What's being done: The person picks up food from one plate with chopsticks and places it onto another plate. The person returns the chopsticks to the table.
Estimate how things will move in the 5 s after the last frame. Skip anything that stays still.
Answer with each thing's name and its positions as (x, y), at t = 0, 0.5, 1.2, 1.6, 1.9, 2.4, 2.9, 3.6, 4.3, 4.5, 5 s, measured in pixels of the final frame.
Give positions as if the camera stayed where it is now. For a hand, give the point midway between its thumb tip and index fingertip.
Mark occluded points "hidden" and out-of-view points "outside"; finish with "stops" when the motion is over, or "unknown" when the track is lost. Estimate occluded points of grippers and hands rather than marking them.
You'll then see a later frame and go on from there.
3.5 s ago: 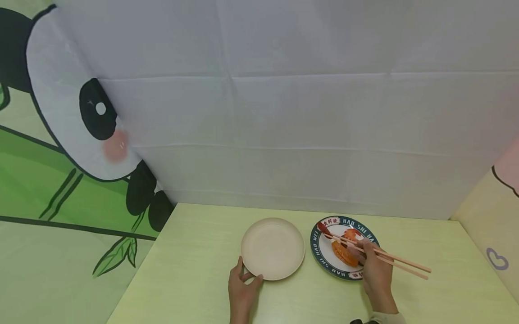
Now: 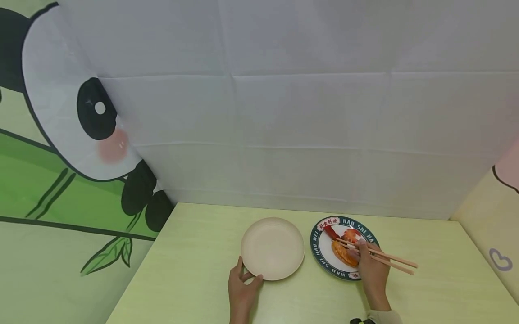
pair of wooden chopsticks: (375, 254) (373, 254) (373, 253) (370, 253) (369, 243) (369, 243) (370, 244) (374, 247) (375, 266) (371, 274) (365, 280)
left hand: (244, 266) (244, 266) (245, 265) (249, 263) (252, 258) (251, 259) (252, 259) (251, 259) (246, 265) (243, 268) (243, 269)
right hand: (350, 240) (349, 239) (348, 239) (347, 238) (346, 231) (345, 231) (347, 231) (352, 232) (349, 247) (344, 253) (337, 260)

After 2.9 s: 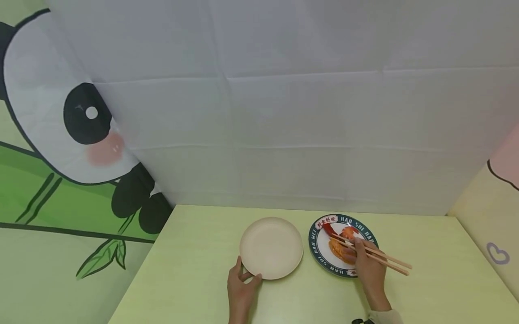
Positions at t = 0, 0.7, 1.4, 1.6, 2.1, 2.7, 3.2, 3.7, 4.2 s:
pair of wooden chopsticks: (371, 253) (375, 257) (374, 279) (369, 288) (362, 294) (351, 304) (346, 309) (338, 319) outside
dark red strip of meat: (329, 230) (329, 230) (326, 245) stops
left hand: (243, 265) (242, 265) (236, 272) (234, 275) stops
right hand: (346, 238) (351, 240) (345, 257) (340, 263) (331, 271) (318, 280) (311, 285) (303, 293) (296, 312)

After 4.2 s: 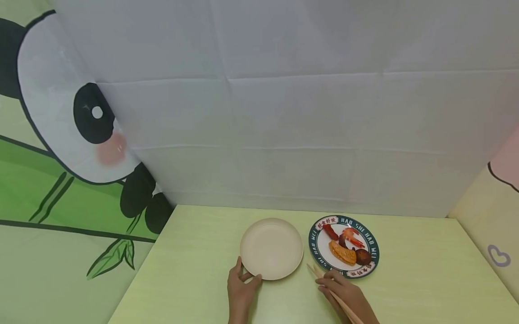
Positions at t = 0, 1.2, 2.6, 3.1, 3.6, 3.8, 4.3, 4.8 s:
pair of wooden chopsticks: (340, 302) (327, 304) (320, 303) (316, 302) (315, 302) stops
right hand: (307, 294) (302, 297) (296, 316) (296, 312) (296, 316) outside outside outside

